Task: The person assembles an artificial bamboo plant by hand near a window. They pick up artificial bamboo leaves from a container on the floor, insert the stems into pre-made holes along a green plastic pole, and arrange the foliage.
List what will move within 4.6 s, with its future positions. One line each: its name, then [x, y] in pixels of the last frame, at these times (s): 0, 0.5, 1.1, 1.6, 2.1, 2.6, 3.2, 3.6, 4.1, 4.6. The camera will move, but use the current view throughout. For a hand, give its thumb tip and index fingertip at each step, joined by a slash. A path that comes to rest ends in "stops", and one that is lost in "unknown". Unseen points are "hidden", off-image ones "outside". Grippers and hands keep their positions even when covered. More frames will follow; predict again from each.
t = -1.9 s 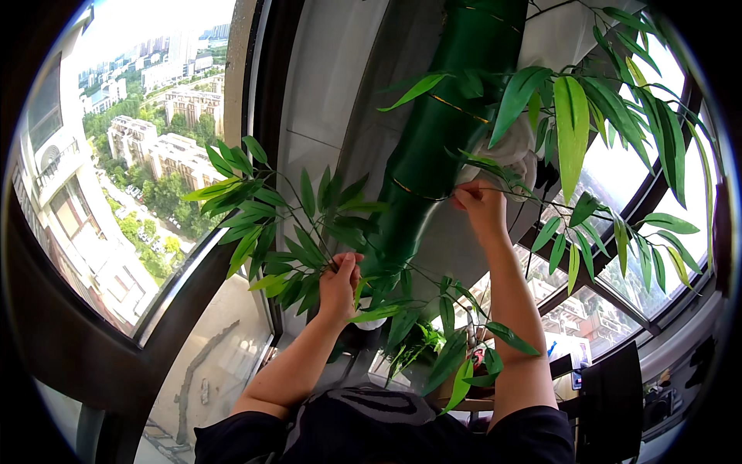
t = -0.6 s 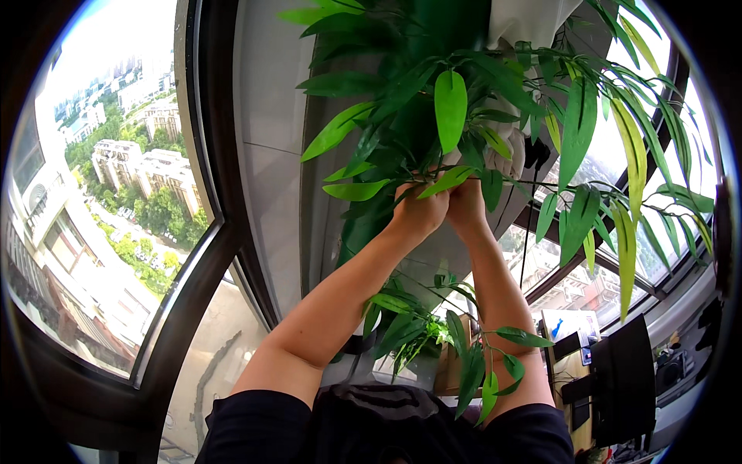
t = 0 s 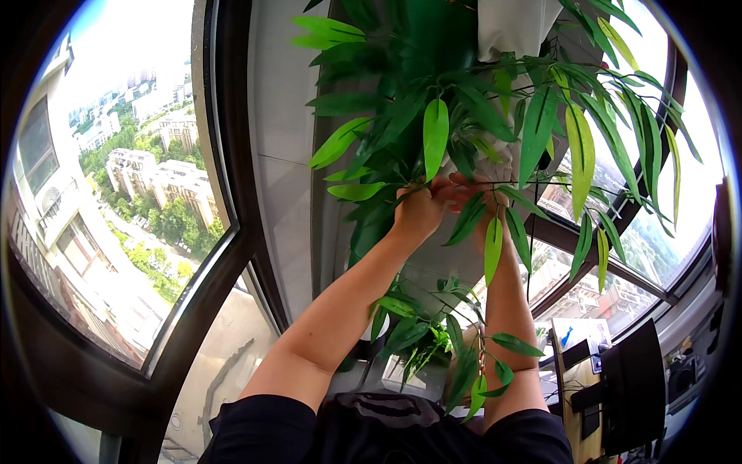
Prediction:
short-leaved artificial bamboo sprig: [392, 116] [407, 133] [253, 208] [257, 277] [266, 306] [316, 321] [332, 345] [343, 367] [279, 317] [264, 309]
broad-leaved artificial bamboo sprig: [452, 334] [452, 334] [452, 334] [431, 219] [446, 277] [418, 310] [427, 322] [410, 314] [434, 320] [459, 317]
drooping artificial bamboo branch: [551, 215] [544, 223] [523, 242] stops
left hand: [453, 191]/[448, 190] [451, 195]/[446, 193] [299, 234]/[315, 243] [297, 314]/[306, 313] [306, 346]/[309, 338] [356, 380]/[361, 388] [354, 400]/[359, 399] [337, 397]/[341, 398] [286, 355]/[293, 352] [299, 353]/[304, 349]
right hand: [479, 186]/[463, 182] [466, 190]/[461, 182] [433, 287]/[435, 269] [401, 257]/[402, 256] [402, 271]/[414, 260] [347, 368]/[343, 364] [355, 390]/[359, 387] [378, 396]/[377, 397] [431, 402]/[430, 398] [422, 388]/[421, 385]

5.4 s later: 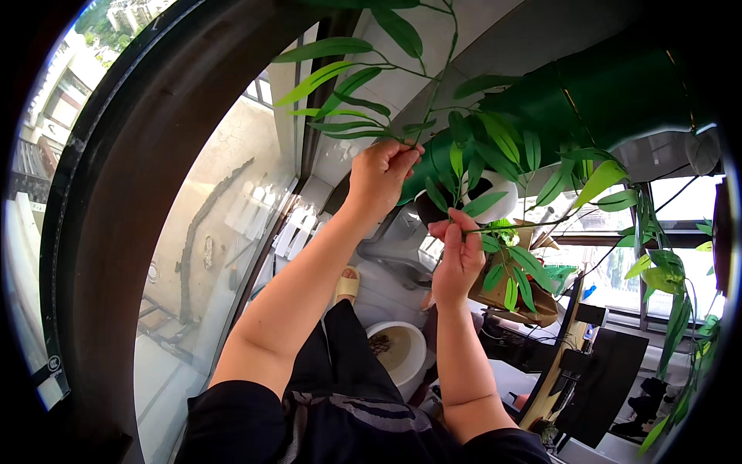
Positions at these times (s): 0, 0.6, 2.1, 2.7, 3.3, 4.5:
short-leaved artificial bamboo sprig: [388, 75] [446, 76] [420, 108] [418, 119] [423, 147] [438, 120]
broad-leaved artificial bamboo sprig: [510, 186] [516, 53] [492, 58] [485, 58] [479, 81] [460, 160]
left hand: [411, 154]/[415, 152] [449, 131]/[448, 125] [441, 129]/[446, 123] [442, 126]/[444, 125] [444, 124]/[445, 124] [411, 152]/[414, 153]
right hand: [450, 226]/[448, 215] [465, 77]/[469, 88] [457, 79]/[460, 85] [454, 76]/[457, 91] [457, 87]/[463, 90] [445, 234]/[442, 226]

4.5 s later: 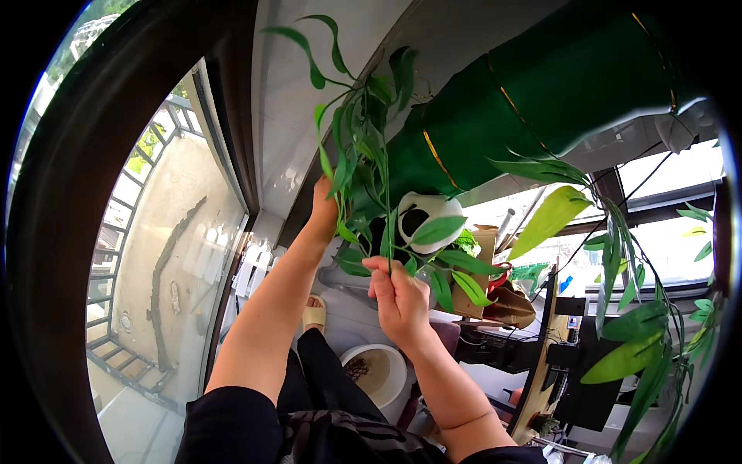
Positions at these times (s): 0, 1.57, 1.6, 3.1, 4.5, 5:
broad-leaved artificial bamboo sprig: [388, 186] [500, 305] [497, 309] [518, 228] [456, 208] [428, 185]
left hand: [346, 177]/[351, 178] [421, 314]/[423, 313] [420, 314]/[422, 312] [429, 217]/[424, 209] [390, 199]/[398, 200] [369, 208]/[374, 205]
right hand: [380, 271]/[376, 263] [433, 310]/[434, 303] [433, 310]/[435, 302] [452, 189]/[458, 184] [401, 202]/[400, 199] [380, 210]/[381, 204]

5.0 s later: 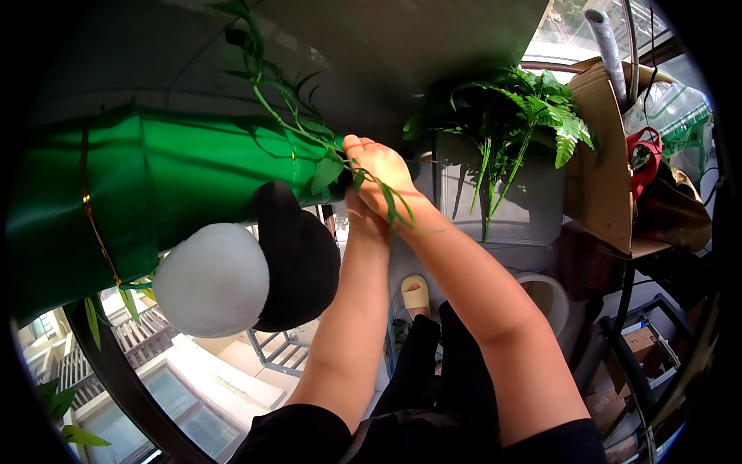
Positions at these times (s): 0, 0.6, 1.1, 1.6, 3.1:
broad-leaved artificial bamboo sprig: [307, 122] [391, 124] [376, 140] [389, 218] [389, 218]
left hand: [353, 163]/[361, 151] [357, 212]/[370, 199] [383, 271]/[391, 265] [391, 383]/[387, 376] [306, 229]/[279, 199]
right hand: [355, 163]/[354, 153] [357, 167]/[357, 159] [365, 191]/[365, 159] [434, 326]/[438, 311] [379, 283]/[392, 263]

